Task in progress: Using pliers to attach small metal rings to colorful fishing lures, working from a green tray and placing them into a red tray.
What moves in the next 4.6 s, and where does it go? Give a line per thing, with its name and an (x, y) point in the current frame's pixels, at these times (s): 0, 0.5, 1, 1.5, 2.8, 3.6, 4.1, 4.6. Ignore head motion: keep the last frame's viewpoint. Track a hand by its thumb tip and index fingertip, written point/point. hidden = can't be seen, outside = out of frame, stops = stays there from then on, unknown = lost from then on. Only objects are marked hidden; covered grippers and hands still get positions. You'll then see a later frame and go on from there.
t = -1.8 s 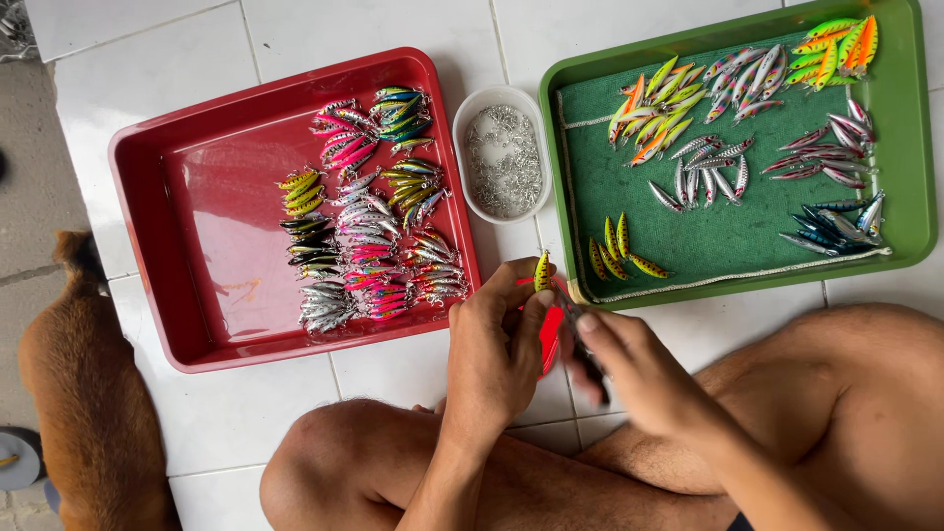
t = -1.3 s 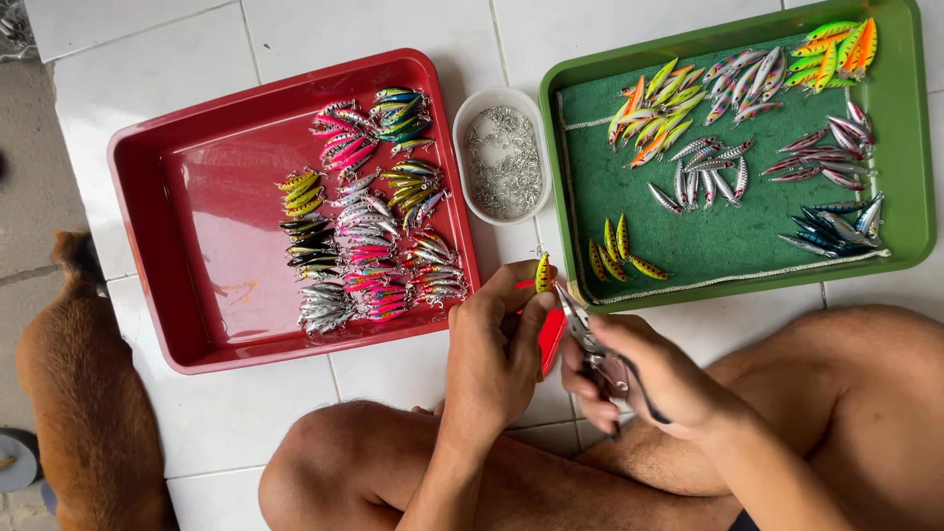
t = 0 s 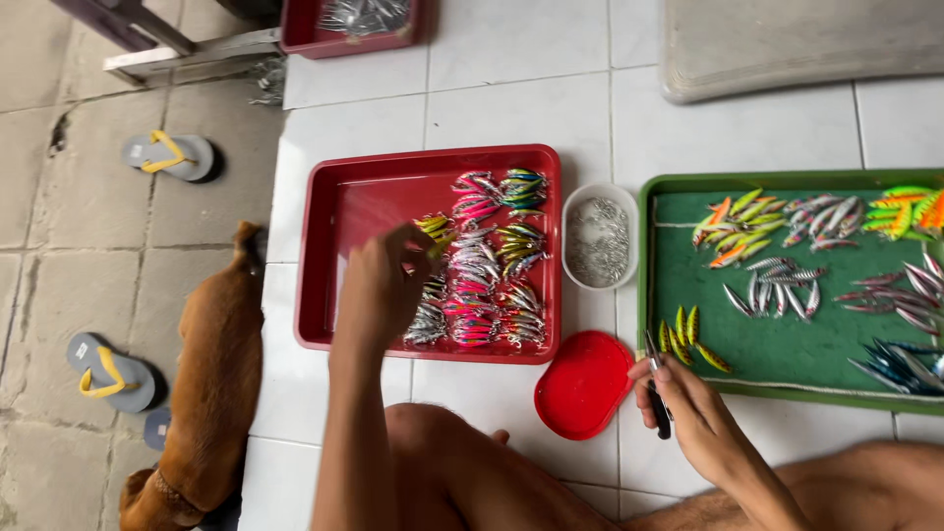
metal pliers with black handles: (656, 381) (667, 370) (769, 334) (742, 328) (652, 225) (651, 238) (641, 384) (653, 275)
bunch of small metal rings and hooks: hidden hidden hidden hidden hidden (585, 259) (578, 389) (573, 385)
left hand: (434, 256)/(434, 256) (403, 216)/(421, 213) (426, 223)/(438, 215) (440, 212)/(443, 197) (409, 256)/(410, 247) (406, 260)/(406, 251) stops
right hand: (660, 370)/(632, 385) (672, 359)/(643, 374) (777, 325)/(749, 330) (712, 337)/(718, 317) (681, 232)/(658, 223) (654, 260)/(636, 238) (653, 405)/(627, 373) (657, 300)/(644, 269)

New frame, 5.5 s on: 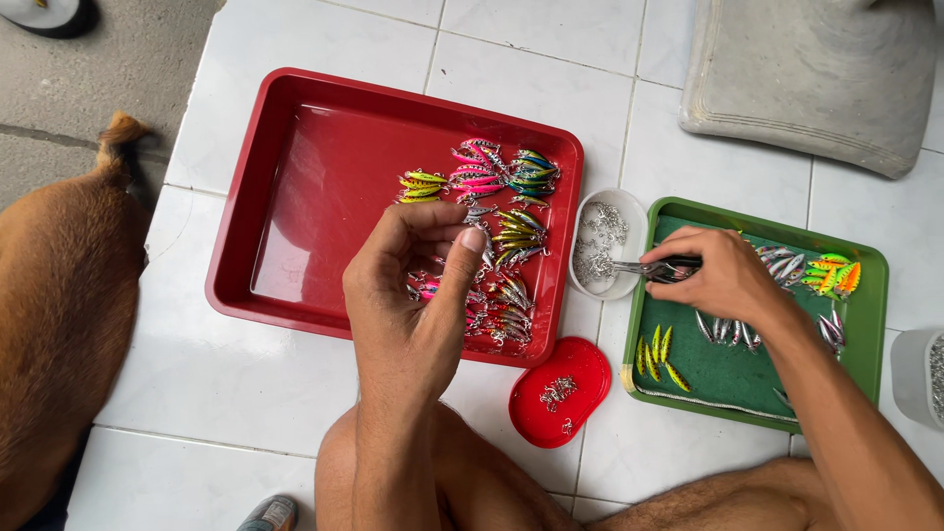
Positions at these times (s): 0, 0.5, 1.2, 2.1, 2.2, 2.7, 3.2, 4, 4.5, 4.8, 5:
metal pliers with black handles: (658, 270) (615, 392) (606, 271) (625, 393) (618, 387) (592, 400) (642, 281) (613, 250) (616, 243) (618, 244) (624, 243)
right hand: (651, 289)/(640, 268) (614, 411)/(603, 378) (621, 287)/(607, 262) (622, 406)/(609, 377) (618, 406)/(609, 376) (601, 418)/(584, 387) (649, 300)/(641, 274) (618, 269)/(604, 245) (614, 261)/(606, 234) (607, 260)/(600, 237) (617, 257)/(609, 236)

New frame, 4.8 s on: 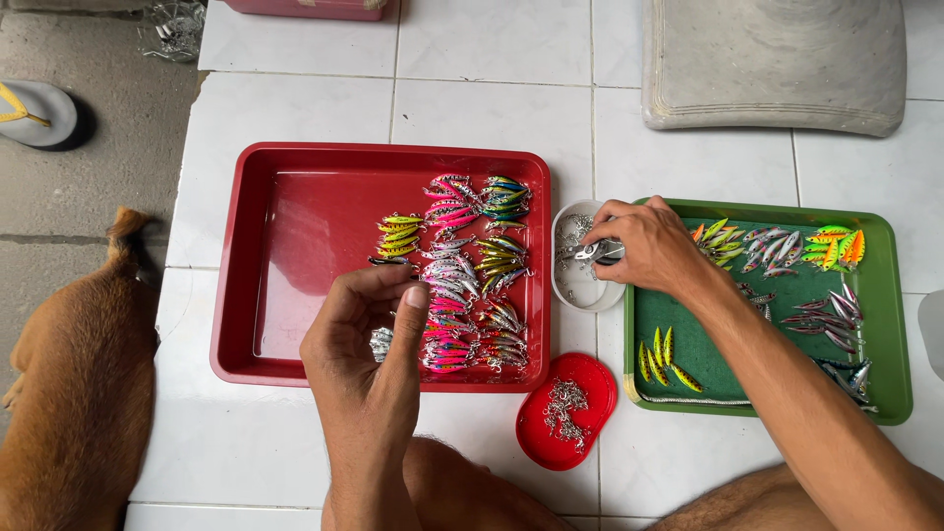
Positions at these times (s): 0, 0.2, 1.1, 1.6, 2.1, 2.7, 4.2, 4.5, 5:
metal pliers with black handles: (603, 252) (607, 251) (630, 398) (621, 411) (606, 429) (610, 424) (608, 441) (605, 430) (606, 432)
left hand: (417, 289)/(412, 279) (415, 289)/(410, 278) (414, 287)/(408, 279) (435, 292)/(431, 284) (460, 290)/(454, 281) (459, 292)/(452, 284) (461, 293)/(452, 281) stops
right hand: (594, 270)/(585, 247) (602, 266)/(592, 246) (627, 416)/(617, 387) (618, 429)/(612, 399) (604, 438)/(602, 412) (607, 440)/(606, 410) (600, 452)/(600, 424) (601, 449)/(605, 417) (596, 445)/(599, 413)

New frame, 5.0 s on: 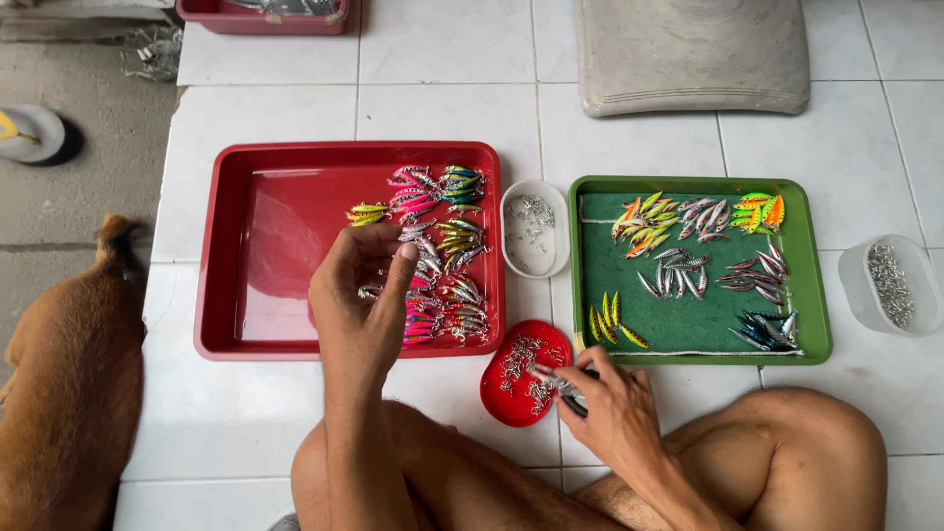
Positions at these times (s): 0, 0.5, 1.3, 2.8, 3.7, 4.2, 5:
metal pliers with black handles: (565, 389) (567, 389) (574, 390) (641, 325) (547, 414) (602, 391) (620, 388)
yellow spotted fishing lure: (633, 336) (633, 336) (633, 336) (591, 327) (491, 302) (509, 325) (516, 339)
left hand: (408, 244)/(402, 237) (411, 246)/(407, 243) (415, 247)/(409, 243) (606, 355)/(602, 322) (497, 300)/(492, 308) (533, 332)/(536, 336) (571, 347)/(569, 353)
right hand: (556, 402)/(558, 373) (560, 405)/(565, 377) (567, 405)/(569, 378) (597, 326)/(622, 312) (537, 425)/(545, 402) (581, 409)/(574, 378) (625, 415)/(595, 380)

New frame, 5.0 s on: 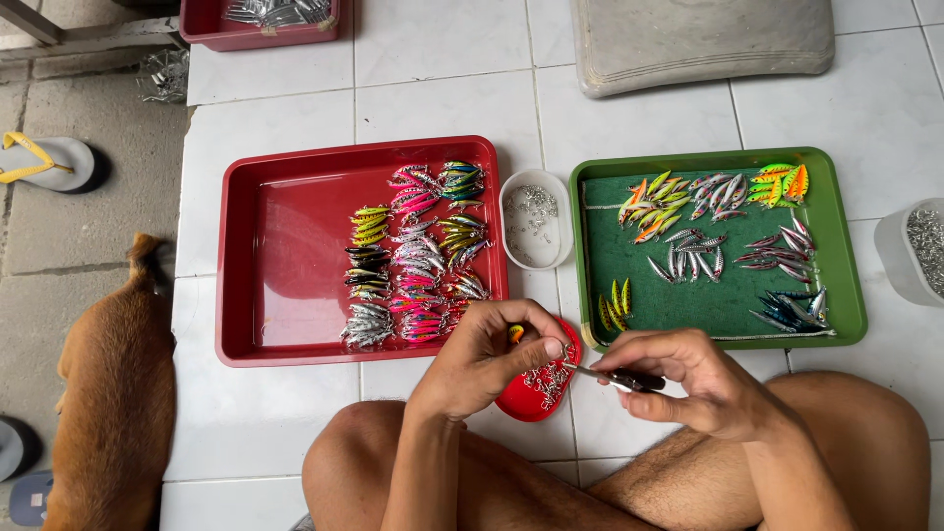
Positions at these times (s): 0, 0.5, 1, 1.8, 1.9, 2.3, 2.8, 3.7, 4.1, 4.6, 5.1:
metal pliers with black handles: (622, 379) (653, 321) (665, 362) (610, 375) (598, 370) (601, 376) (594, 368) (592, 375) (602, 352) (591, 349) (588, 348)
yellow spotted fishing lure: (516, 333) (561, 331) (548, 343) (529, 325) (530, 326) (530, 325) (532, 328) (536, 330) (538, 312) (564, 319) (557, 318)
left hand: (563, 341)/(563, 346) (602, 330)/(607, 329) (607, 346)/(611, 336) (579, 322)/(584, 319) (578, 322)/(583, 321) (583, 324)/(586, 322) (582, 323)/(586, 326) (583, 322)/(587, 326) (557, 307)/(563, 290) (560, 322)/(571, 321) (550, 329)/(565, 318)
right hand: (627, 407)/(597, 372) (612, 344)/(620, 319) (625, 342)/(637, 339) (618, 389)/(583, 378) (603, 387)/(571, 383) (616, 376)/(574, 393) (600, 379)/(565, 374) (607, 379)/(560, 383) (609, 358)/(572, 362) (592, 353)/(562, 357) (590, 351)/(571, 376)

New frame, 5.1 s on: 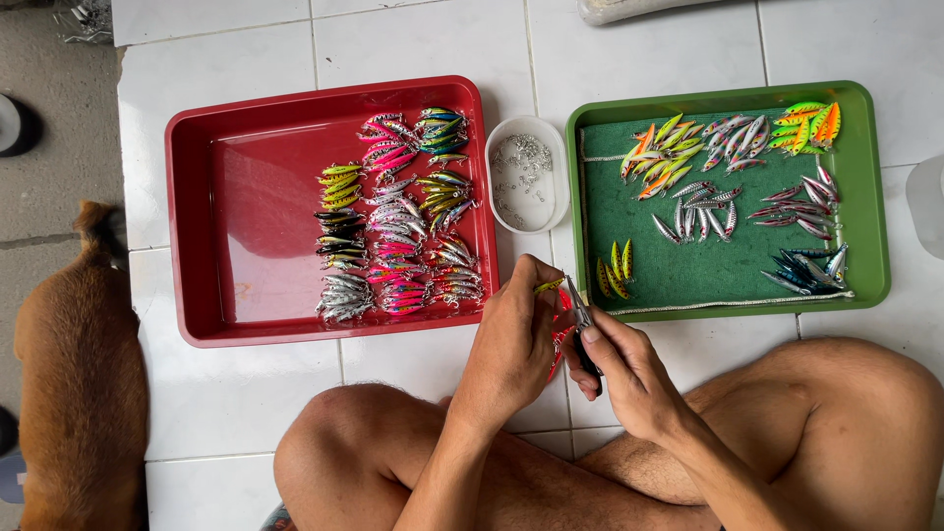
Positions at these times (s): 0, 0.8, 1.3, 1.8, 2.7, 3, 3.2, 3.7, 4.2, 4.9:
metal pliers with black handles: (581, 323) (607, 342) (592, 330) (579, 323) (576, 373) (567, 374) (571, 377) (571, 371) (585, 347) (612, 368)
yellow spotted fishing lure: (547, 286) hidden hidden hidden (488, 269) (489, 271) (492, 273) (504, 286) (515, 297) (531, 314)
left hand: (539, 304)/(555, 291) (549, 309)/(557, 303) (558, 328)/(557, 304) (562, 320)/(559, 312) (483, 288)/(499, 267) (483, 296)/(494, 249) (487, 294)/(490, 249) (507, 294)/(502, 262) (520, 330)/(529, 294) (540, 333)/(555, 297)
right hand: (584, 328)/(563, 353) (612, 320)/(589, 356) (600, 333)/(583, 361) (581, 343)/(578, 341) (568, 387)/(574, 361) (563, 387)/(566, 359) (569, 392)/(572, 364) (559, 381)/(563, 353) (590, 359)/(579, 357) (619, 349)/(606, 383)

